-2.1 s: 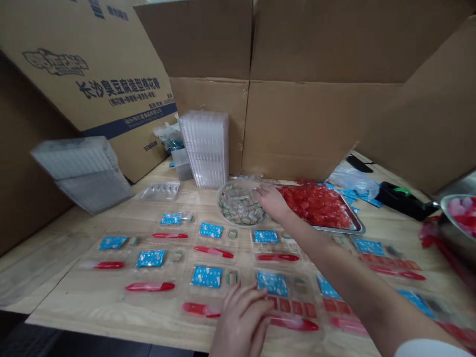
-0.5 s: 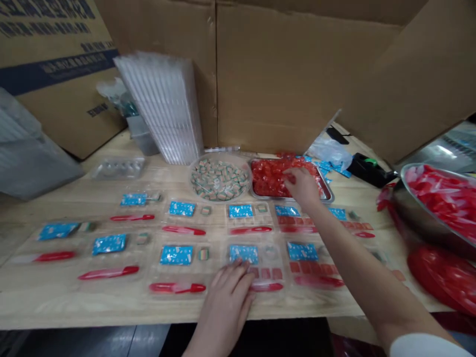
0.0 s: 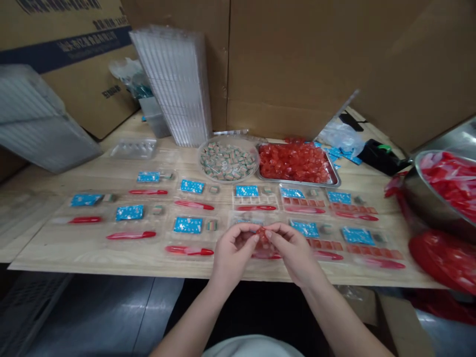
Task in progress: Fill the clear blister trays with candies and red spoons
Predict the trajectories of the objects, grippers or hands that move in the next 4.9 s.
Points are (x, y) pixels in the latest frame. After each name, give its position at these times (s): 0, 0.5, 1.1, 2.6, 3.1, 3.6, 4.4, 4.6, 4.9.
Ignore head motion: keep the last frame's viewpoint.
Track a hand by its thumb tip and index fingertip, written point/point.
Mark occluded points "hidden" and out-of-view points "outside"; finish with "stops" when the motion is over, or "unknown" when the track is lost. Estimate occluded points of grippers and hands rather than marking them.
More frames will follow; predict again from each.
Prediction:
red wrapped candy: (262, 234) (264, 238) (284, 231) hidden (275, 224) stops
red wrapped candy: hidden hidden hidden hidden hidden (322, 148) (276, 251) (279, 249) (275, 237)
left hand: (259, 235)/(259, 228) (261, 241)/(262, 241) (261, 252)/(264, 249) unknown
right hand: (265, 230)/(263, 233) (270, 243)/(267, 242) (288, 240)/(279, 230) (315, 168)/(313, 163) (307, 164)/(302, 154) (311, 151)/(308, 148) (277, 250)/(275, 229) (282, 251)/(275, 244) (278, 241)/(269, 235)

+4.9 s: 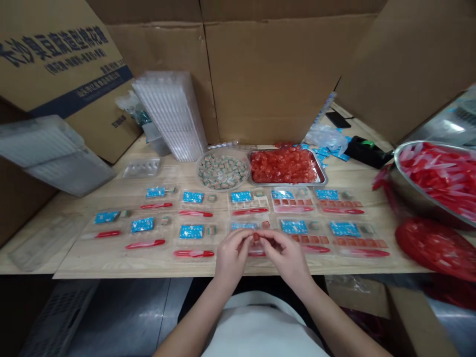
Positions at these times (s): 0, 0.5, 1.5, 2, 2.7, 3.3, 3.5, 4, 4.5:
red wrapped candy: (257, 236) (255, 236) (254, 236) (254, 234) (255, 223) stops
red wrapped candy: hidden hidden hidden hidden hidden (284, 179) (266, 205) (242, 224) (240, 229)
left hand: (250, 238)/(256, 235) (252, 239)/(250, 238) (249, 241)/(241, 238) (253, 237)/(241, 237) (247, 256)/(257, 254) (248, 251)/(255, 248) (249, 226)/(247, 216) (243, 224)/(237, 217) (237, 228)/(240, 223)
right hand: (262, 240)/(255, 235) (254, 241)/(255, 239) (254, 243)/(251, 232) (259, 240)/(251, 230) (258, 224)/(257, 225) (283, 181)/(281, 179) (268, 202)/(265, 201) (250, 230)/(242, 219) (248, 230)/(245, 227)

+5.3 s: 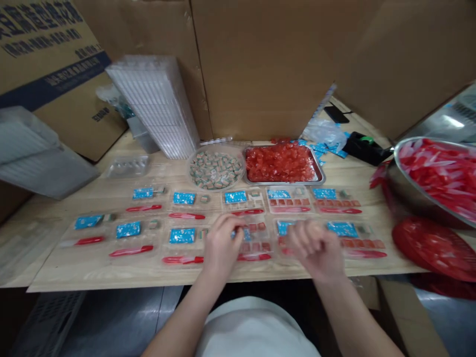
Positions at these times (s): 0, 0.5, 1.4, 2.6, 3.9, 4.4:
red wrapped candy: (238, 230) (263, 227) (266, 236) (237, 228) stops
red wrapped candy: hidden hidden hidden (262, 175) (238, 227) (235, 228)
left hand: (242, 229)/(251, 227) (266, 226)/(266, 221) (272, 233)/(261, 231) (232, 259)/(239, 259) (232, 230)/(232, 230) (233, 259)/(235, 261)
right hand: (307, 227)/(314, 248) (326, 221)/(316, 225) (320, 242)/(313, 225) (264, 176)/(260, 176) (244, 230)/(238, 221) (234, 231)/(235, 232)

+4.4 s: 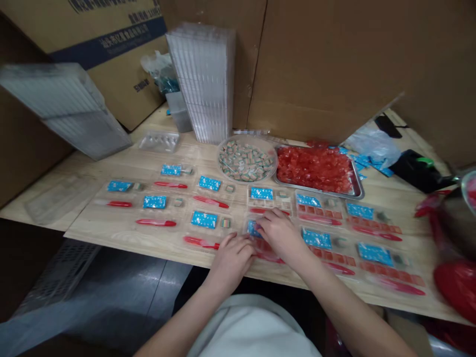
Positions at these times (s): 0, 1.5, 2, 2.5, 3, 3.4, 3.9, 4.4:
clear plastic candy insert strip: (267, 230) (267, 230) (267, 230) (267, 230) (267, 230) (272, 214) (269, 209) (273, 206)
red wrapped candy: (287, 230) (287, 230) (287, 230) (287, 230) (287, 230) (292, 215) (287, 210) (289, 207)
red wrapped candy: (278, 228) (278, 228) (278, 228) (278, 228) (278, 228) (283, 214) (280, 209) (281, 207)
red wrapped candy: (268, 227) (268, 227) (268, 227) (268, 227) (268, 227) (272, 214) (272, 208) (271, 206)
red wrapped candy: (257, 225) hidden hidden hidden (252, 227) (262, 214) (262, 208) (261, 205)
red wrapped candy: hidden (264, 233) (270, 223) (244, 228) (241, 227) (251, 214) (253, 208) (253, 206)
left hand: (253, 256)/(256, 258) (269, 236)/(263, 241) (254, 253)/(258, 245) (250, 256)/(256, 253) (245, 249)/(252, 253) (250, 196)/(248, 194) (257, 217)/(253, 195) (256, 222)/(259, 197)
right hand: (258, 228)/(258, 230) (274, 239)/(265, 230) (271, 229)/(265, 222) (249, 227)/(243, 225) (312, 233)/(305, 210) (302, 222)/(294, 216) (296, 212)/(297, 203) (293, 217)/(294, 200)

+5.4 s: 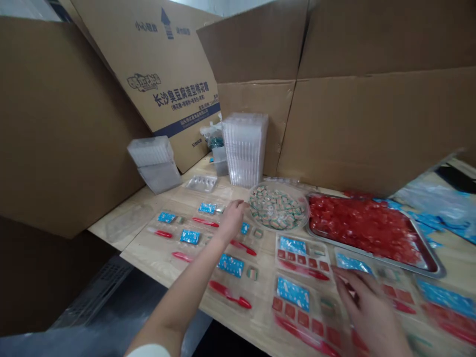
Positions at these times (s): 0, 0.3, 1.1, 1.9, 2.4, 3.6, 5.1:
clear plastic candy insert strip: hidden hidden (276, 200) (307, 300) (303, 297) stops
red wrapped candy: hidden hidden hidden hidden (374, 247) (327, 291) (307, 289)
left hand: (243, 215)/(250, 209) (250, 210)/(260, 202) (268, 205)/(265, 205) (285, 313)/(295, 299) (295, 329)/(306, 312) (307, 295)/(310, 286) (290, 322)/(300, 327)
right hand: (339, 282)/(332, 273) (334, 280)/(325, 271) (333, 283)/(323, 272) (366, 314)/(338, 282) (371, 251)/(365, 245) (334, 296)/(327, 290) (307, 294)/(308, 291)

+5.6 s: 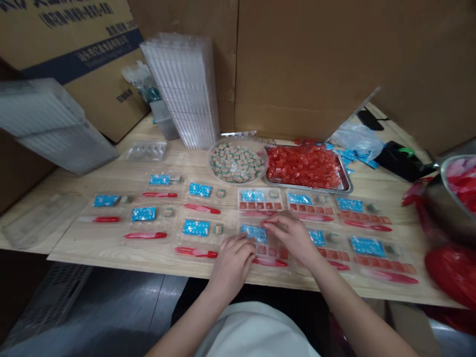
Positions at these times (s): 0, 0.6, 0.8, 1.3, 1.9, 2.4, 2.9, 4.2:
red wrapped candy: (265, 224) (265, 226) (267, 230) (264, 227) (275, 226) hidden hidden hidden
red wrapped candy: hidden hidden hidden hidden (305, 168) (261, 220) (256, 224) hidden
left hand: (252, 255)/(258, 256) (262, 235)/(265, 230) (267, 234)/(268, 234) (251, 256)/(259, 254) (251, 256)/(261, 257) (252, 256)/(260, 256) (250, 256)/(258, 258) (254, 231)/(249, 218)
right hand: (265, 224)/(264, 225) (271, 226)/(269, 225) (269, 237)/(265, 223) (265, 227)/(260, 224) (307, 174)/(299, 172) (266, 220)/(260, 218) (257, 229)/(253, 228) (261, 230)/(258, 226)

